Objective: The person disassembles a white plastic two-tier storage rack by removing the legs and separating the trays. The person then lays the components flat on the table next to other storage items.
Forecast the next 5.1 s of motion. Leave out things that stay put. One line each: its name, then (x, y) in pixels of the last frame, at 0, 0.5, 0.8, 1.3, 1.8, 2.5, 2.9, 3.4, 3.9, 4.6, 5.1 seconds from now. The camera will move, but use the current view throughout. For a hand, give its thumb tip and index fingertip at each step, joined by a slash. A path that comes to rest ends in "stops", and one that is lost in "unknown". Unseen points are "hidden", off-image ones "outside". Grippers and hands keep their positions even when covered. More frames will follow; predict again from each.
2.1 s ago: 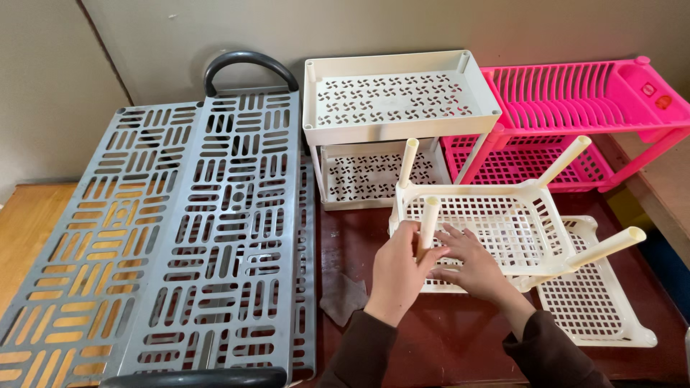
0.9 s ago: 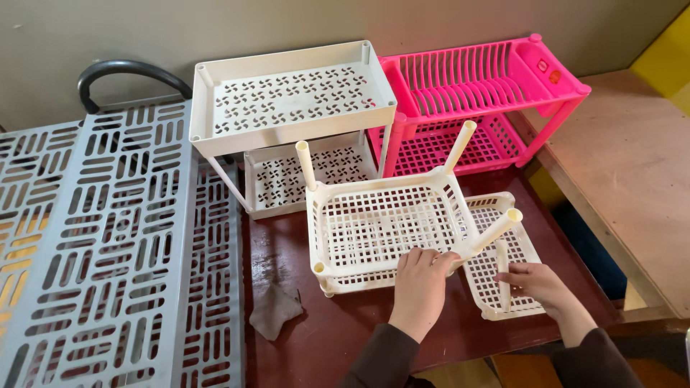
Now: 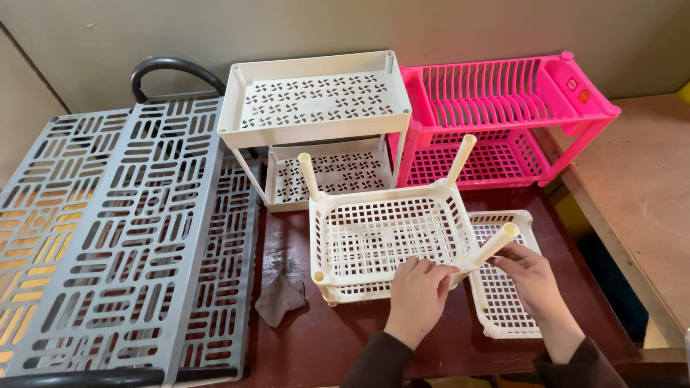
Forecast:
white plastic tube leg: (494, 244) (493, 238) (493, 240) (494, 238) (492, 236) (493, 239) (491, 236) (493, 237) (494, 237) (453, 266) (441, 333)
left hand: (444, 280)/(453, 273) (447, 281)/(452, 266) (437, 279)/(451, 269) (436, 279)/(450, 267) (437, 279)/(451, 267) (436, 280)/(451, 269) (434, 278)/(448, 266) (436, 278)/(451, 268) (436, 278)/(451, 267) (438, 276)/(450, 265) (455, 372)/(478, 357)
right hand: (494, 257)/(487, 242) (479, 253)/(486, 238) (486, 253)/(483, 240) (478, 255)/(489, 237) (486, 258)/(481, 235) (493, 257)/(483, 242) (481, 256)/(484, 239) (482, 261)/(487, 236) (492, 272)/(485, 227) (477, 255)/(472, 244) (501, 268)/(505, 258)

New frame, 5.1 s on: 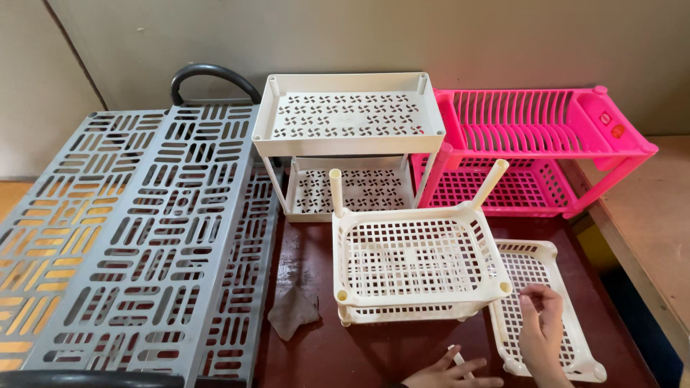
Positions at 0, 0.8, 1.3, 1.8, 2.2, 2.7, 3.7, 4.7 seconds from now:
white plastic tube leg: (460, 362) (522, 327) (525, 273) (525, 288) hidden hidden hidden hidden
left hand: outside (503, 344)/(503, 326) (476, 305)/(462, 276) (458, 302)/(455, 270) (470, 302)/(457, 274) (338, 197)/(306, 175) (337, 200)/(343, 178) (342, 195)/(325, 194)
right hand: (525, 297)/(528, 286) (549, 278)/(525, 277) (542, 268)/(532, 261) (521, 301)/(529, 279) (541, 261)/(546, 245) (368, 277)/(368, 238) (365, 278)/(365, 235) (360, 278)/(363, 235)

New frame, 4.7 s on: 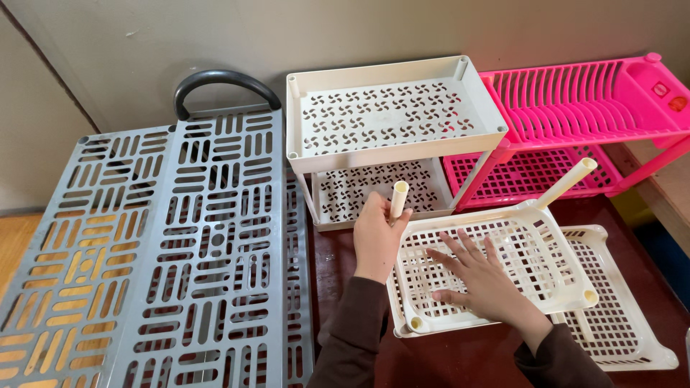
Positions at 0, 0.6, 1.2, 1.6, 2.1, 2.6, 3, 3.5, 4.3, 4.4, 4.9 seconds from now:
white plastic lattice tray rack: (491, 267) (492, 265) (492, 264) (493, 266) (490, 264) (490, 268) (485, 271) (477, 265) (483, 268) (480, 267) (487, 271)
white plastic tube leg: (398, 203) (400, 206) (400, 204) (401, 204) (399, 205) (468, 208) (616, 239) (605, 295) (629, 310) hidden hidden
left hand: (408, 211)/(388, 211) (392, 227)/(392, 210) (405, 245)/(400, 215) (403, 248)/(399, 215) (405, 246)/(396, 214) (407, 246)/(402, 214) (511, 285)/(502, 244) (555, 318)/(551, 290) (556, 327)/(553, 299) (554, 330)/(552, 300) (553, 331)/(544, 297)
right hand: (432, 298)/(428, 250) (397, 233)/(402, 198) (390, 217)/(400, 196) (396, 214)/(385, 192) (396, 211)/(406, 197) (462, 199)/(456, 187) (599, 237)/(595, 228) (598, 305)/(598, 280) (574, 211)/(582, 187) (546, 206)/(563, 190) (553, 196)/(553, 189)

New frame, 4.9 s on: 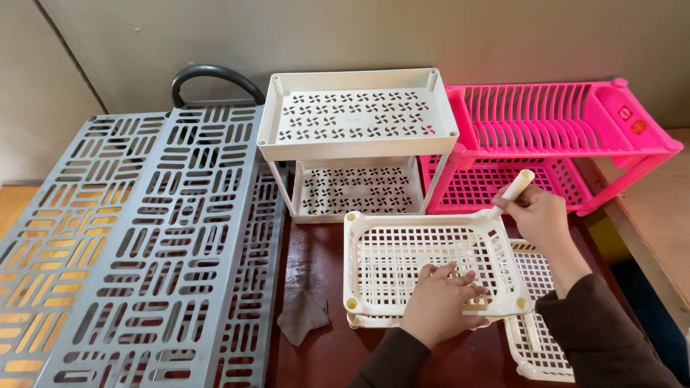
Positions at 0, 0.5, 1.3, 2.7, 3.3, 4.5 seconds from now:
left hand: (484, 326)/(481, 295) (486, 321)/(482, 289) (490, 322)/(485, 288) (509, 202)/(512, 190) (508, 203)/(514, 184) (511, 209)/(505, 186)
right hand: (500, 201)/(502, 195) (493, 200)/(513, 202) (502, 204)/(506, 193) (488, 237)/(489, 224) stops

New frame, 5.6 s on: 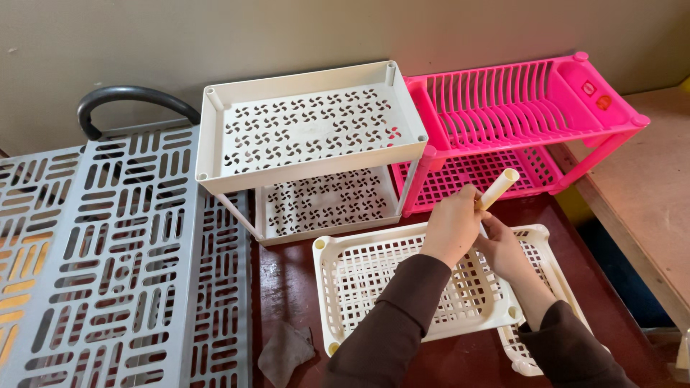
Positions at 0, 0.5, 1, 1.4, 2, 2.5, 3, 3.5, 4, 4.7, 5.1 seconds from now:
white plastic tube leg: (496, 191) (493, 192) (471, 184) (461, 217) (556, 272) (528, 304) (526, 318) (525, 322) stops
left hand: (484, 210)/(476, 202) (483, 212)/(475, 202) (491, 194)/(465, 197) (481, 228)/(467, 226) (574, 315)/(549, 288) (541, 318)/(536, 303) (530, 313)/(533, 303) (428, 316)/(429, 304) (313, 340)/(313, 315) (332, 333)/(357, 321) (332, 335)/(362, 321)
right hand: (469, 234)/(466, 216) (468, 231)/(465, 218) (470, 232)/(470, 213) (493, 224)/(480, 207) (562, 264)/(536, 264) (525, 305)/(525, 306) (517, 299)/(523, 301) (491, 296)/(498, 280) (377, 363)/(375, 323) (374, 347)/(369, 312) (374, 344)/(367, 312)

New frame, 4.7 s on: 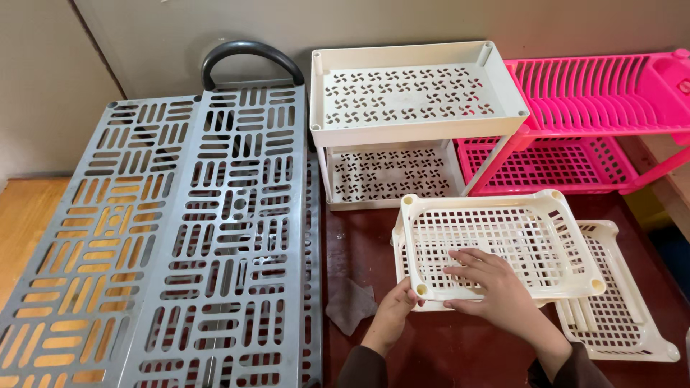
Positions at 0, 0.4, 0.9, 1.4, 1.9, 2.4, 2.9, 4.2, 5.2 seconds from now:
white plastic lattice tray rack: (496, 246) (495, 245) (495, 246) (492, 245) (494, 250) (496, 248) (485, 239) (486, 241) (479, 233)
left hand: (413, 286)/(430, 282) (413, 288)/(433, 283) (417, 286)/(427, 300) (413, 286)/(416, 307) (433, 293)/(422, 263) (550, 321)/(550, 291) (547, 297)/(540, 293) (550, 297)/(543, 295) (500, 254)/(491, 235)
right hand: (451, 303)/(448, 272) (452, 301)/(447, 271) (454, 303)/(450, 274) (451, 304)/(452, 269) (528, 278)/(530, 257) (604, 259)/(588, 253) (596, 265)/(561, 261) (600, 280)/(560, 271) (594, 260)/(563, 255)

